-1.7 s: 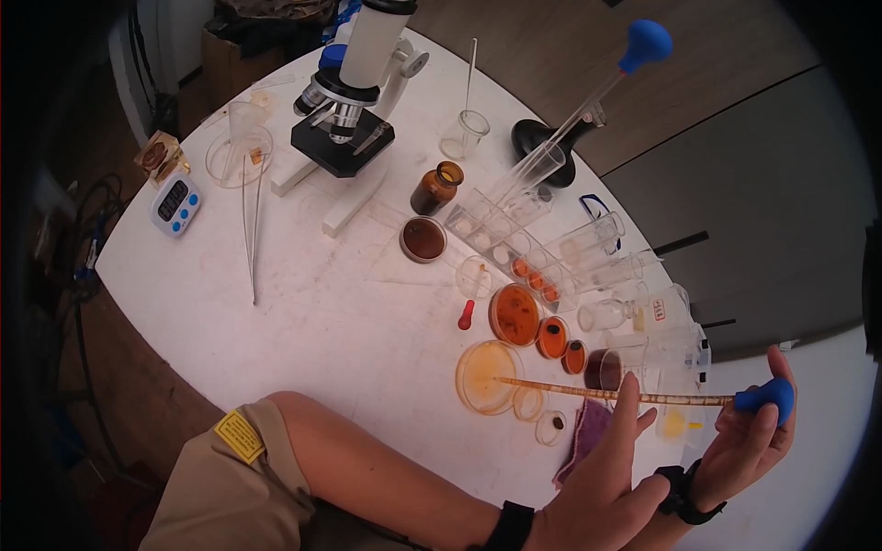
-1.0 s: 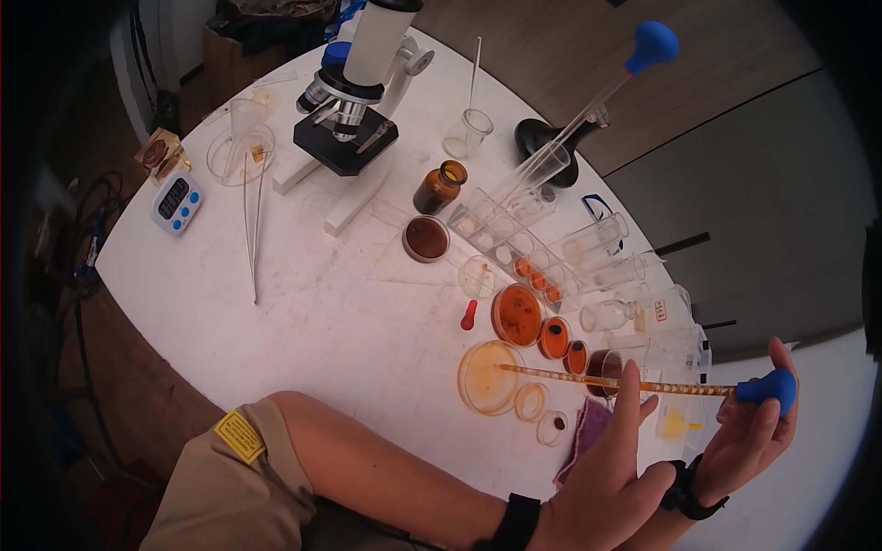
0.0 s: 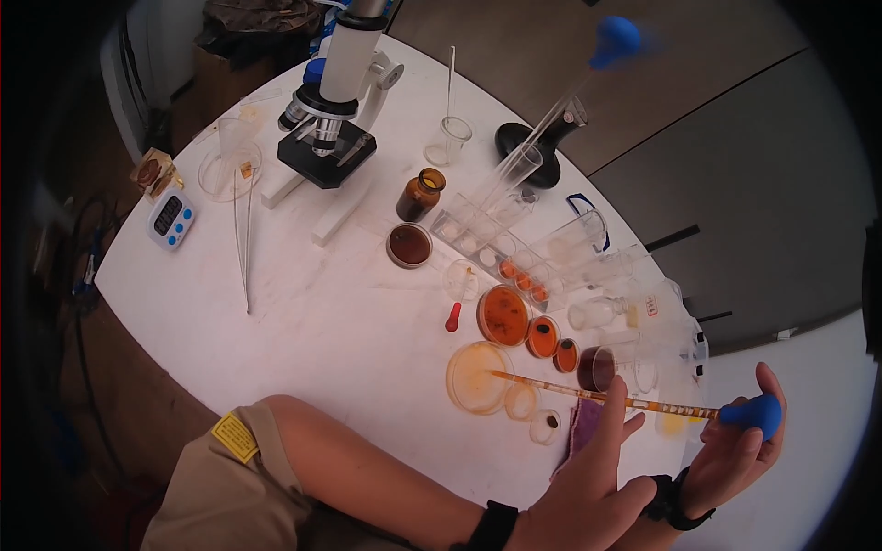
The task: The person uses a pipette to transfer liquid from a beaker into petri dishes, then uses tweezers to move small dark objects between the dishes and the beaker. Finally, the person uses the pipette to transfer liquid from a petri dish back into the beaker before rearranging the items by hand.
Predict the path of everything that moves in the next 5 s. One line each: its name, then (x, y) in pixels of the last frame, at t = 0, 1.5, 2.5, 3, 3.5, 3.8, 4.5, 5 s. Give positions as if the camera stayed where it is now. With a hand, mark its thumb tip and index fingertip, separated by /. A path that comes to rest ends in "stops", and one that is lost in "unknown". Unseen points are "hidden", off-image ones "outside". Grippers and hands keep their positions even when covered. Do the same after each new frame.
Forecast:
glass pipette with blue bulb: (637, 404) (678, 489) (692, 477) (690, 474) (691, 473) (690, 476) (670, 477) (611, 508)
left hand: (640, 485)/(617, 383) (650, 528)/(677, 474) (669, 519)/(697, 461) (667, 519)/(695, 459) (664, 520)/(693, 462) (669, 526)/(696, 468) (647, 549)/(685, 493) (576, 543)/(617, 483)
right hand: (763, 426)/(764, 364) outside/(685, 550) outside/(715, 543) outside/(711, 543) outside/(713, 546) outside outside outside/(644, 536)

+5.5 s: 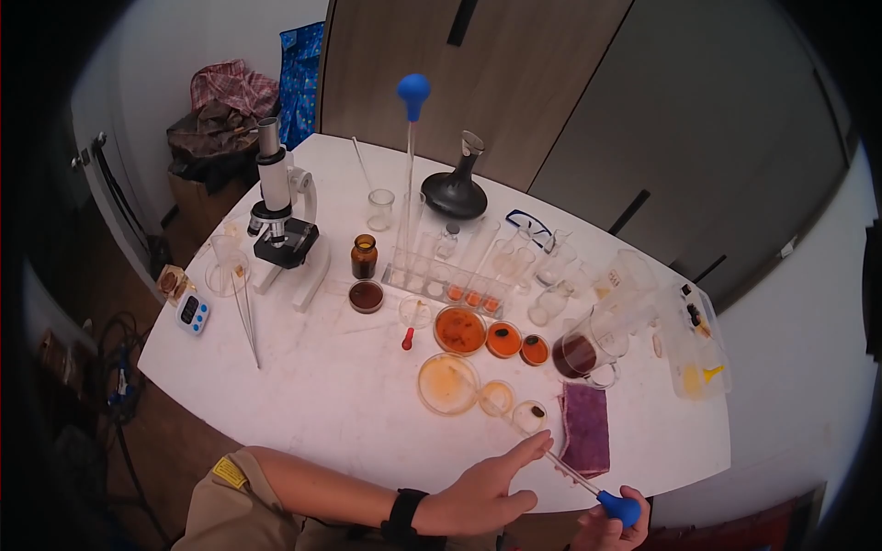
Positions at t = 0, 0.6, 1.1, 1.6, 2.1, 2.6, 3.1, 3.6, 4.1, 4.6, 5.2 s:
glass pipette with blue bulb: (560, 463) (545, 448) (550, 435) (533, 354) (513, 332) (517, 328) (519, 329) (518, 332) (565, 419) (708, 425) (709, 390)
left hand: (523, 496)/(543, 435) (517, 490)/(537, 427) (515, 482)/(534, 405) (518, 434)/(514, 345) (509, 407)/(494, 329) (507, 402)/(490, 325) (515, 404)/(492, 318) (513, 409)/(501, 328) (543, 489)/(564, 393) (688, 477)/(703, 401) (687, 432)/(692, 367)
right hand: (614, 520)/(624, 485) (603, 515)/(620, 481) (618, 486)/(638, 450) (654, 325)/(651, 300) (646, 265)/(643, 241) (653, 258)/(644, 238) (649, 261)/(645, 241) (631, 278)/(640, 250) (683, 509)/(720, 437) (744, 522)/(765, 486) (768, 429)/(775, 403)

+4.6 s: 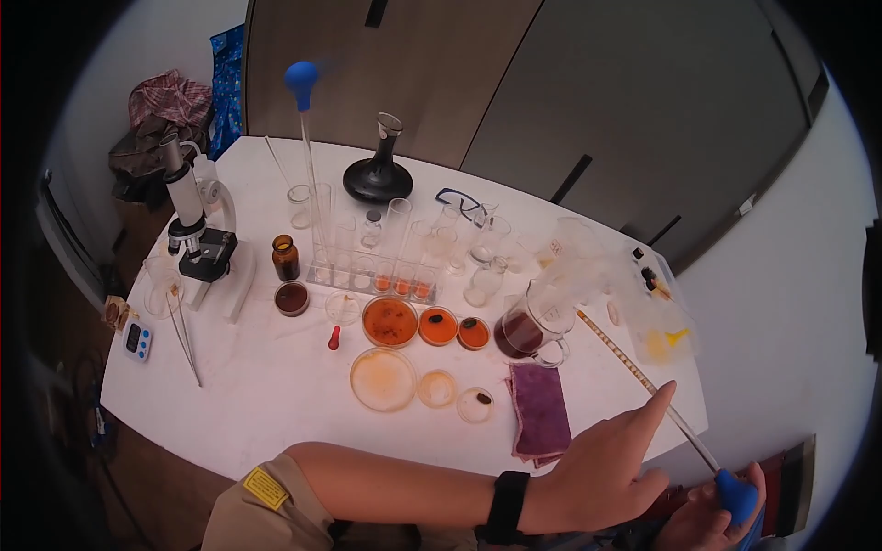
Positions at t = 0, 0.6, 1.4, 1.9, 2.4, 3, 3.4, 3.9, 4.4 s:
glass pipette with blue bulb: (668, 408) (665, 367) (659, 368) (633, 390) (590, 425) (528, 406) (508, 422) (493, 413) (517, 370)
left hand: (648, 469)/(659, 381) (644, 416)/(643, 342) (644, 416)/(641, 340) (618, 440)/(640, 376) (589, 433)/(604, 400) (520, 434)/(516, 404) (503, 447)/(510, 444) (489, 447)/(491, 443) (512, 408)/(509, 408)
right hand: (722, 514)/(744, 468) (740, 410)/(747, 377) (723, 435)/(739, 399) (634, 511)/(666, 478) (551, 526)/(587, 494) (466, 524)/(477, 497) (437, 539)/(443, 519) (455, 538)/(461, 513) (470, 506)/(473, 483)

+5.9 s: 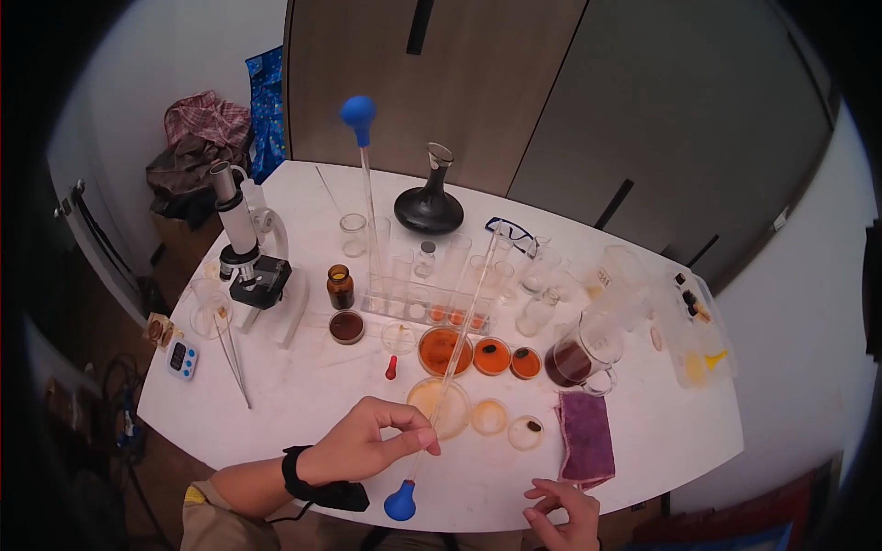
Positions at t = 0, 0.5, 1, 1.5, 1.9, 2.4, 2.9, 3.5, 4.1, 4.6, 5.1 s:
glass pipette with blue bulb: (449, 375) (424, 370) (403, 371) (431, 381) (461, 399) (426, 407) (425, 400) (445, 369) (438, 410) (449, 396) (446, 381)
metal tweezers: (233, 361) (233, 361) (233, 361) (233, 361) (223, 338) (234, 334) (226, 333) (300, 356) (611, 488) (615, 471) (726, 347)
left hand: (432, 438)/(436, 451) (382, 429)/(389, 448) (372, 417)/(382, 439) (369, 443)/(380, 436) (409, 452)/(414, 432) (393, 456)/(400, 459) (399, 453)/(406, 460) (394, 438)/(407, 448) (413, 446)/(412, 468) (418, 441)/(419, 462) (409, 441)/(413, 464)
right hand: (531, 510)/(537, 481) (526, 485)/(530, 459) (474, 474)/(444, 453) (243, 404)/(238, 385) (213, 375)/(227, 366) (239, 362)/(244, 362) (233, 355)/(236, 353) (334, 439)/(358, 427) (610, 514)/(604, 505) (624, 483)/(616, 480) (733, 363)/(732, 358)

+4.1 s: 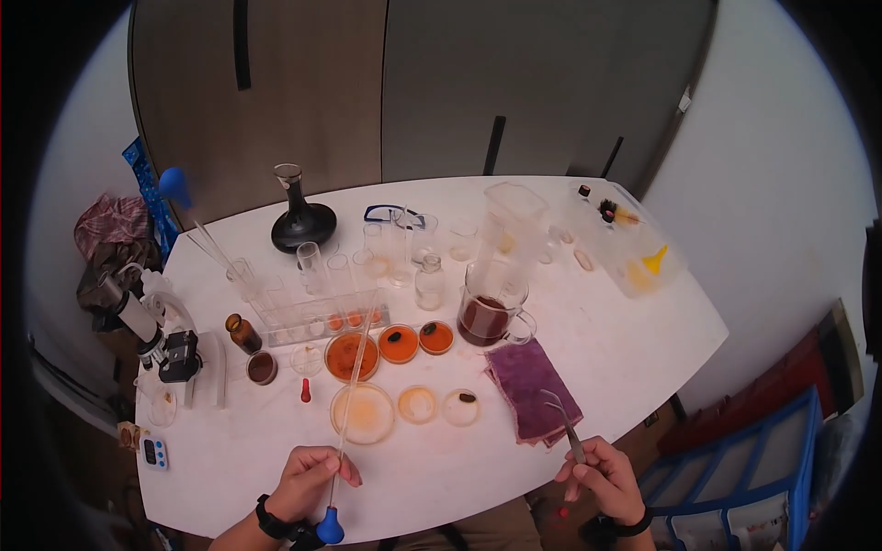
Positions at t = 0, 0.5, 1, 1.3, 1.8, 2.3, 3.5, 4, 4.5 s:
glass pipette with blue bulb: (347, 417) (351, 401) (341, 388) (340, 384) (349, 361) (344, 381) (349, 408) stops
metal tweezers: (572, 437) (569, 418) (643, 243) (573, 197) (524, 191) (545, 205) (530, 406) (511, 400) (516, 398)
right hand: (578, 467)/(567, 459) (579, 430)/(572, 428) (656, 258)/(654, 253) (589, 204)/(594, 200) (533, 192)/(542, 190) (551, 205)/(560, 204) (552, 410)/(553, 399) (531, 411)/(530, 404) (525, 405)/(528, 405)

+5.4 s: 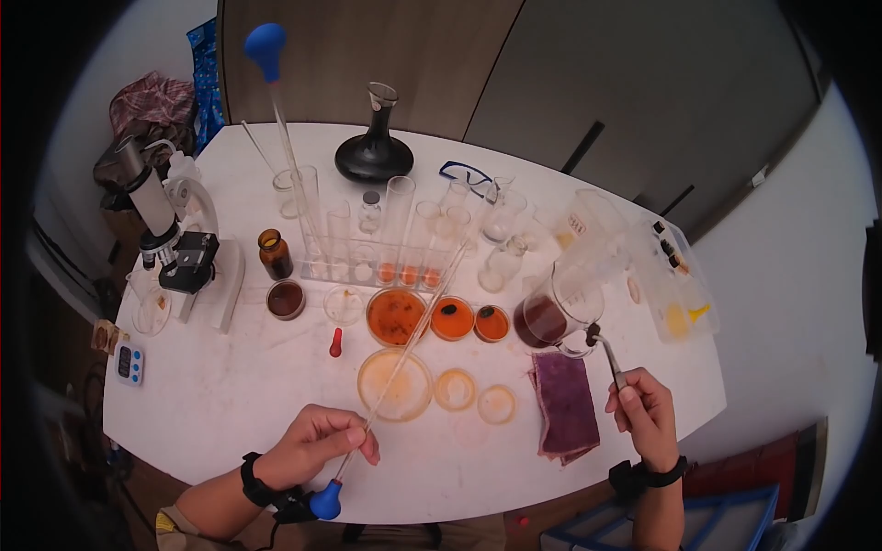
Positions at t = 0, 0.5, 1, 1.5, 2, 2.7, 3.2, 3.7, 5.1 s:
glass pipette with blue bulb: (390, 382) (399, 360) (391, 374) (392, 376) (397, 384) (396, 385) (395, 384) (393, 382) (397, 373)
metal tweezers: (615, 369) (657, 232) (627, 230) (630, 231) (606, 297) (524, 313) (521, 314) (543, 326) (635, 228)
small dark leaf piece: (593, 333) (633, 205) (600, 214) hidden hidden hidden hidden hidden hidden
small dark leaf piece: (485, 313) (485, 313) (485, 313) (485, 313) (485, 313) (485, 313) (488, 315) (498, 308) (603, 212)
right hand: (626, 385)/(615, 390) (667, 242)/(668, 248) (637, 238)/(640, 240) (639, 237)/(642, 240) (630, 310)/(633, 301) (548, 328)/(543, 318) (539, 327)/(539, 322) (559, 340)/(557, 333) (642, 232)/(646, 236)

